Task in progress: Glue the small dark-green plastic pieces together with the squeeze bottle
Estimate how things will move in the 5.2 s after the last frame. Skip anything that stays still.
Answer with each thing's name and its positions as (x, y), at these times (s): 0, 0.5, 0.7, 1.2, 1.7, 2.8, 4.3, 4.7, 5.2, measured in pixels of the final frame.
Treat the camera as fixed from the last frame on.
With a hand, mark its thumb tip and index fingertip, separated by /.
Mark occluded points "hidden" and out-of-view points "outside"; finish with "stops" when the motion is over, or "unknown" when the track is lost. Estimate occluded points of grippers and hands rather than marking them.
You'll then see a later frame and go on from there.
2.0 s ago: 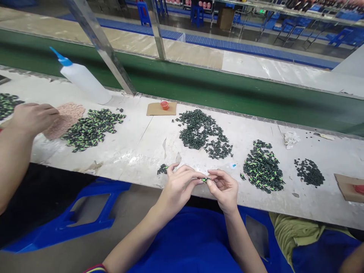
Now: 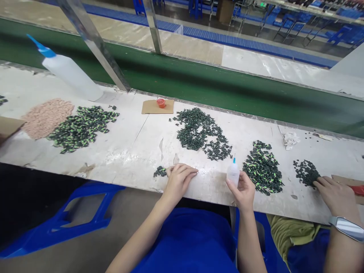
small squeeze bottle with blue nozzle: (233, 173) (221, 173) (221, 175) (213, 172) (212, 171) (212, 172) (229, 171) stops
small dark-green plastic piece: hidden hidden hidden hidden hidden hidden (205, 174) (205, 174) (197, 174)
left hand: (193, 172)/(198, 173) (190, 173)/(193, 170) (189, 174)/(192, 171) (190, 174)/(191, 171) (190, 174)/(191, 172) (190, 174)/(191, 172) (193, 157)/(197, 157) (191, 166)/(195, 165) (190, 176)/(193, 177)
right hand: (225, 178)/(229, 175) (215, 178)/(221, 172) (217, 176)/(217, 172) (211, 169)/(210, 174) (210, 169)/(209, 173) (211, 169)/(209, 174) (229, 190)/(238, 186) (210, 180)/(206, 175) (203, 176)/(199, 170)

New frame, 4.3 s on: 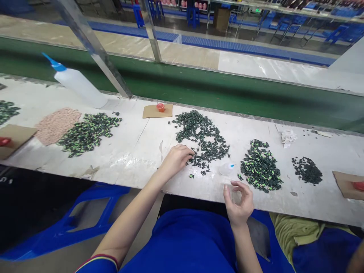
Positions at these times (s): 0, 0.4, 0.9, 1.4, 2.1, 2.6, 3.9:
small dark-green and lime plastic piece: (192, 176) (192, 176) (191, 176) (189, 171) (194, 171) (195, 172) (200, 180)
left hand: (191, 156)/(195, 156) (190, 165)/(194, 164) (189, 175)/(192, 176) (186, 172)/(189, 170) (192, 172)/(196, 170) (194, 174)/(197, 172) (194, 181)/(202, 179)
right hand: (227, 187)/(235, 182) (208, 178)/(204, 173) (201, 174)/(198, 169) (198, 170)/(195, 171) (198, 172)/(195, 171) (199, 175)/(196, 174) (200, 181)/(201, 173)

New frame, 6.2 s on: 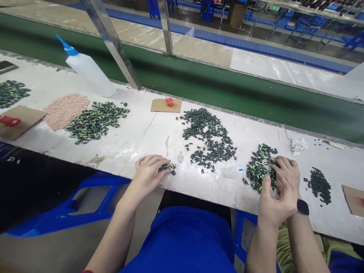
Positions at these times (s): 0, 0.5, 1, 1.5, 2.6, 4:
small squeeze bottle with blue nozzle: (233, 172) (235, 176) (229, 177) (215, 177) (213, 175) (237, 179)
left hand: (168, 168)/(170, 164) (174, 170)/(179, 174) (190, 175)/(194, 174) (191, 174)/(192, 166) (191, 174)/(190, 162) (200, 170)/(203, 174)

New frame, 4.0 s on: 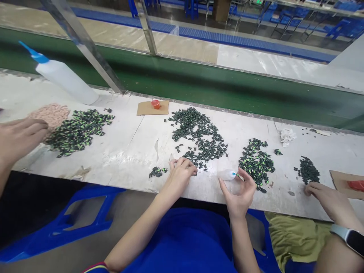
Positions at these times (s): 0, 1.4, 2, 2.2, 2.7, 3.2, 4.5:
small squeeze bottle with blue nozzle: (228, 175) (226, 175) (226, 175) (226, 175) (226, 175) (226, 175) (205, 174)
small dark-green and lime plastic piece: hidden (191, 179) (197, 187) (198, 189) (179, 178) (165, 169) hidden
left hand: (193, 170)/(196, 174) (188, 178)/(191, 179) (193, 188)/(198, 186) (192, 187)/(200, 190) (204, 198)/(217, 196) (163, 169)/(169, 165) (182, 175)/(184, 172)
right hand: (221, 181)/(241, 175) (194, 179)/(193, 182) (198, 188)/(198, 177) (197, 189)/(201, 178) (211, 198)/(208, 187) (243, 176)/(247, 167) (205, 171)/(207, 177)

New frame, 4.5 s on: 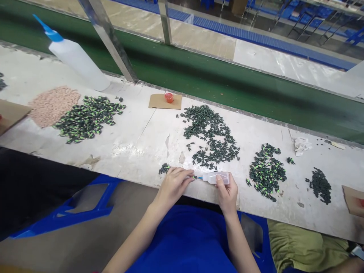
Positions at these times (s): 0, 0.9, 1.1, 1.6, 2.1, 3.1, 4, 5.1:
small squeeze bottle with blue nozzle: (217, 178) (216, 178) (217, 179) (217, 179) (244, 177) (234, 170) stops
small dark-green and lime plastic piece: (195, 177) (195, 177) (195, 177) (195, 177) (194, 179) (201, 174) (203, 183) (212, 190)
left hand: (193, 176)/(195, 173) (193, 177)/(194, 174) (193, 177)/(194, 174) (193, 176)/(194, 174) (193, 170)/(193, 169) (201, 174)/(202, 175) (201, 183)/(206, 184) (206, 190)/(218, 193)
right hand: (218, 175)/(218, 181) (218, 176)/(218, 182) (217, 175)/(218, 182) (217, 176)/(218, 182) (236, 180)/(249, 180) (205, 178)/(203, 176) (208, 187)/(206, 187) (212, 192)/(220, 185)

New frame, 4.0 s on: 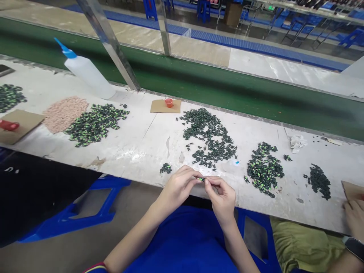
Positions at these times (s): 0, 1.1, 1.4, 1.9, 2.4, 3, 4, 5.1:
small squeeze bottle with blue nozzle: (230, 165) (230, 165) (230, 165) (230, 165) (224, 162) (216, 153) (218, 174) (217, 173)
small dark-green and lime plastic piece: (201, 180) (210, 185) hidden hidden hidden hidden hidden hidden
left hand: (199, 178)/(204, 179) (203, 183)/(214, 185) (207, 187)/(218, 189) (171, 171)/(174, 171) (187, 175)/(192, 176) (193, 175)/(195, 175) stops
right hand: (206, 182)/(204, 182) (210, 185)/(217, 179) (215, 188)/(219, 184) (252, 178)/(250, 175) (226, 171)/(229, 169) (212, 160)/(217, 155) (216, 171)/(214, 177) (215, 171)/(214, 179)

